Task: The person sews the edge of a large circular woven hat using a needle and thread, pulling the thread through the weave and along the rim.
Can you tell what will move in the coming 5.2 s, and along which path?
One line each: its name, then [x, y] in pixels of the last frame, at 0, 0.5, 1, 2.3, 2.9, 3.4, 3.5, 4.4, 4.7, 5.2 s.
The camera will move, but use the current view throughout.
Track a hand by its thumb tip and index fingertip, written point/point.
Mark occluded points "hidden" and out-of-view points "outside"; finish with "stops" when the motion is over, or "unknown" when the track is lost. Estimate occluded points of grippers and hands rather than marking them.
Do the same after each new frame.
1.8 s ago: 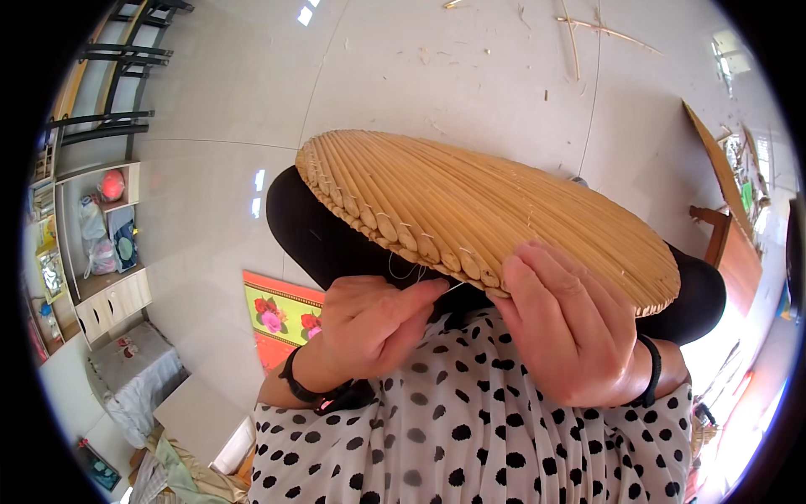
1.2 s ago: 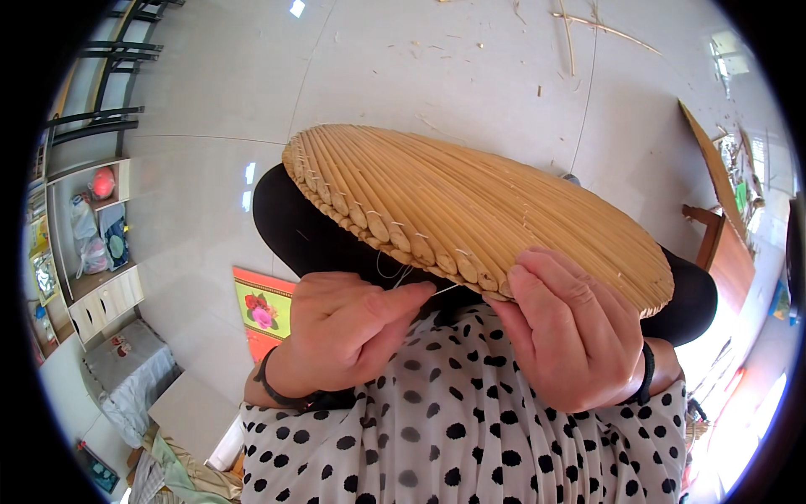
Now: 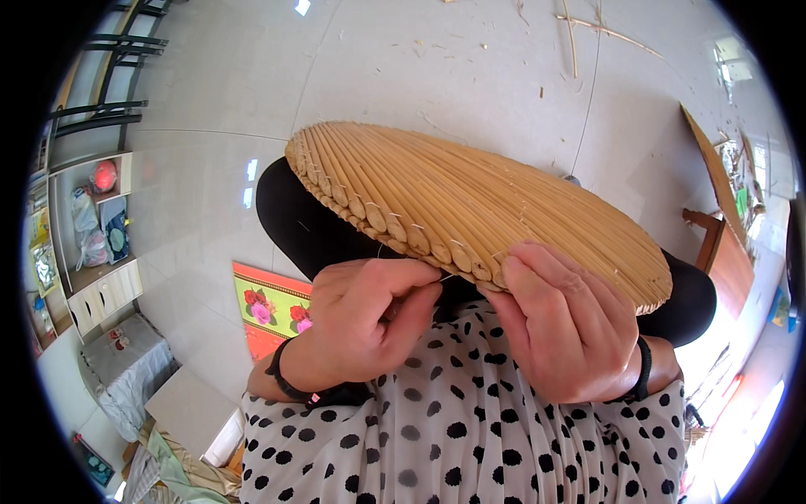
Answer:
round woven straw hat: [476, 205] [462, 178] [458, 164] [573, 82] [572, 96] [588, 118] [587, 118] [586, 120] [586, 111] [574, 108]
needle with white thread: [447, 277] [447, 210] [452, 195] hidden hidden hidden hidden hidden hidden [596, 224]
left hand: [425, 283]/[428, 277] [417, 233]/[423, 233] [425, 214]/[428, 218] [497, 96]/[489, 50] [531, 210]/[538, 162] [548, 231]/[576, 190] [550, 234]/[577, 195] [566, 265]/[583, 211] [559, 279]/[568, 208] [581, 227]/[583, 223]
right hand: [500, 281]/[523, 262] [509, 216]/[528, 195] [504, 203]/[537, 202] [663, 52]/[662, 19] [660, 152]/[692, 129] [663, 199]/[666, 171] [664, 204]/[666, 175] [630, 204]/[645, 200] [616, 195]/[632, 190] [609, 218]/[626, 203]

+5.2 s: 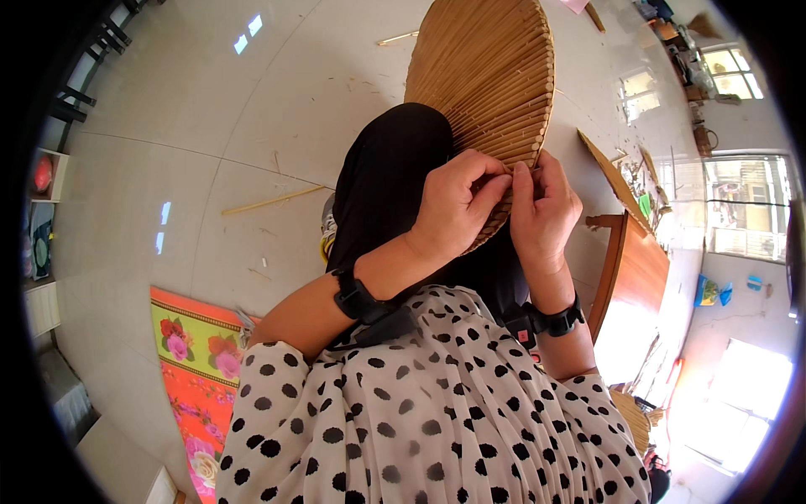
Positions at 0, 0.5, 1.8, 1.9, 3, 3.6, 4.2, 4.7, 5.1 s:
round woven straw hat: [485, 91] [492, 113] [489, 117] [488, 117] [489, 118] [485, 103] [480, 98] [483, 99] [487, 110]
needle with white thread: [509, 173] [408, 96] [344, 29] [309, 14] [444, 191] [498, 122] [521, 119] [517, 126] [426, 117]
left hand: [497, 177]/[499, 173] [401, 95]/[410, 104] [355, 38]/[378, 33] [310, 19]/[341, 9] [445, 178]/[439, 185] [491, 143]/[480, 169] [508, 141]/[498, 161] [499, 149]/[487, 163] [419, 113]/[430, 104]
right hand: [518, 166]/[530, 154] [531, 172]/[543, 162] [517, 176]/[532, 162] [517, 176]/[533, 162] [501, 190]/[527, 168] [494, 193]/[514, 203] [488, 216]/[511, 200] [510, 195]/[523, 184] [512, 192]/[523, 187]

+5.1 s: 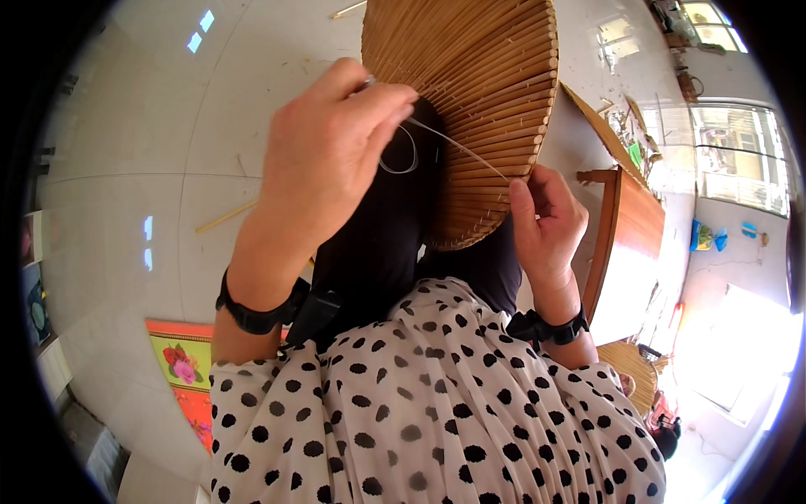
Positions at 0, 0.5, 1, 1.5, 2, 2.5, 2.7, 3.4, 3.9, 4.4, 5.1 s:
round woven straw hat: [471, 86] [469, 89] [464, 91] [473, 72] [470, 69] [469, 70] [466, 68] [424, 90] [423, 90] [431, 93] [433, 91]
needle with white thread: [397, 111] [256, 124] [468, 156] [523, 149] [532, 147] [529, 147] [527, 149] [411, 193] [394, 214] [393, 206] [392, 196]
left hand: [387, 107]/[399, 93] [249, 77]/[237, 76] [442, 168]/[439, 158] [490, 151]/[498, 142] [499, 152]/[518, 142] [491, 153]/[513, 142] [488, 162]/[499, 152] [390, 198]/[409, 183] [377, 214]/[399, 192] [366, 209]/[382, 187] [376, 203]/[396, 182]
right hand: [509, 183]/[521, 175] [480, 192]/[514, 164] [504, 185]/[525, 160] [524, 163]/[541, 145] [519, 166]/[539, 144] [518, 164]/[537, 144] [514, 168]/[534, 147] [440, 213]/[471, 171] [444, 234]/[466, 182] [458, 238]/[468, 196] [450, 244]/[477, 188]

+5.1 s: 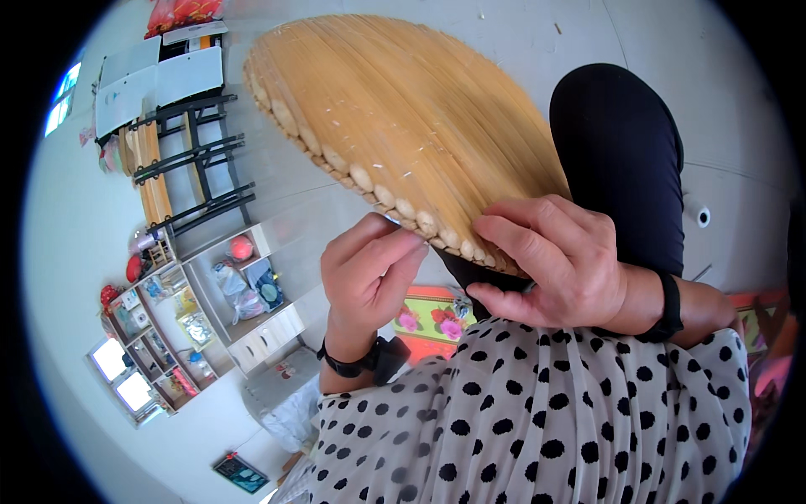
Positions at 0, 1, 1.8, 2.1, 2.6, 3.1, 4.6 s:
round woven straw hat: [409, 136] [407, 63] [410, 160] [427, 158] [437, 159] [439, 161] [430, 160]
needle with white thread: [426, 241] [497, 116] [433, 256] [430, 263] [419, 267] hidden [431, 262]
left hand: [418, 247]/[416, 234] [457, 132]/[477, 115] [423, 263]/[420, 252] [415, 268]/[418, 256] [406, 276]/[414, 261] [398, 275]/[401, 266] [424, 270]/[428, 258]
right hand: [486, 277]/[489, 224] [536, 126]/[529, 90] [482, 259]/[485, 229] [490, 261]/[494, 232] [490, 269]/[499, 238] [493, 273]/[491, 246] [512, 273]/[489, 243]

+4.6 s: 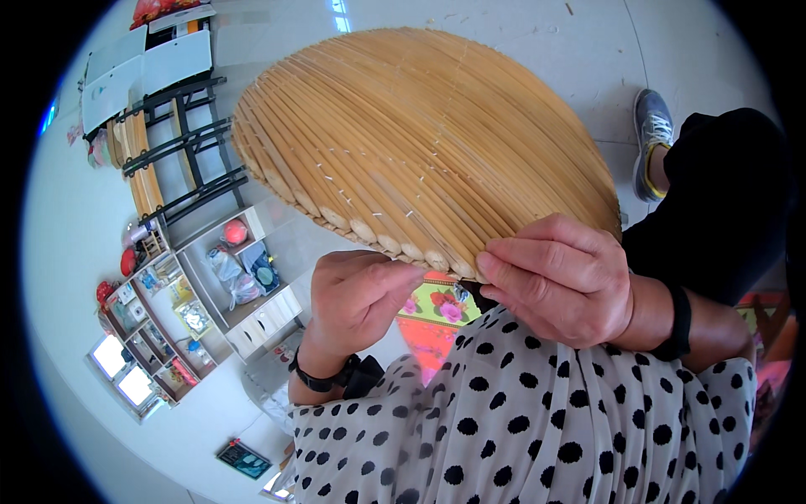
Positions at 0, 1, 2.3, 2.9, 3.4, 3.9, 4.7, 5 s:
round woven straw hat: [426, 151] [376, 159] [374, 129] [377, 144] [386, 137] [380, 139] stops
needle with white thread: [427, 270] [443, 240] [451, 213] [423, 249] [414, 247] [406, 249] stops
left hand: [419, 277]/[424, 267] [419, 255]/[428, 245] [416, 234]/[430, 219] [412, 255]/[409, 249] [395, 262]/[395, 254] [389, 261]/[390, 251] [390, 254]/[390, 247] [388, 253]/[391, 246]
right hand: [519, 286]/[495, 258] [507, 255]/[492, 232] [512, 220]/[497, 201] [479, 259]/[463, 239] [489, 250]/[467, 229] [482, 260]/[454, 230] [495, 267]/[454, 233] [475, 253]/[457, 231]

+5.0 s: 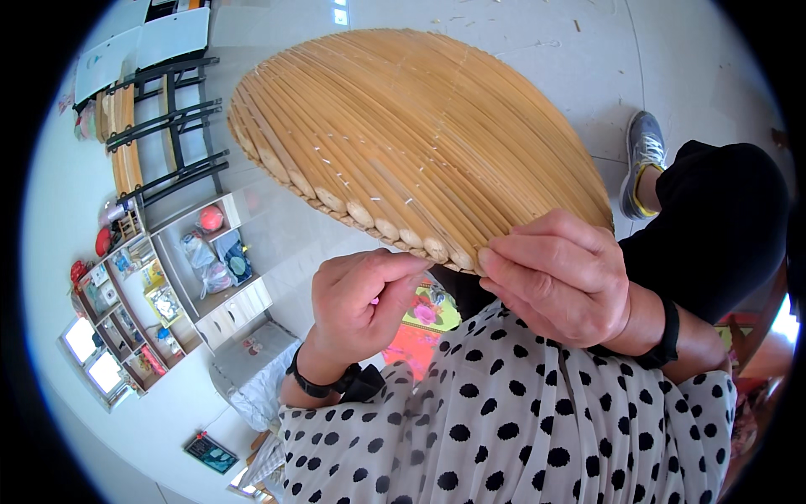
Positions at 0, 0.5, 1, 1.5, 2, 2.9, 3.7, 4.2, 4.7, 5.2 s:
round woven straw hat: [421, 146] [412, 137] [411, 104] [446, 101] [441, 94] [421, 21] [400, 3] outside [438, 0] [421, 23]
needle with white thread: [432, 262] [437, 254] [421, 214] [392, 203] [396, 197] [425, 129] [414, 108] [508, 22] hidden hidden
left hand: [414, 269]/[421, 263] [424, 256]/[425, 253] [402, 214]/[402, 208] [365, 198]/[368, 198] [382, 203]/[384, 198] [397, 135]/[402, 131] [412, 119]/[382, 61] [552, 178]/[516, 87] [375, 105]/[357, 47] [327, 45]/[297, 11]
right hand: [503, 275]/[498, 255] [523, 282]/[497, 249] [485, 242]/[489, 214] [481, 235]/[478, 207] [471, 232]/[458, 190] [479, 158]/[483, 120] [469, 143]/[465, 97] [532, 46]/[553, 6] unknown

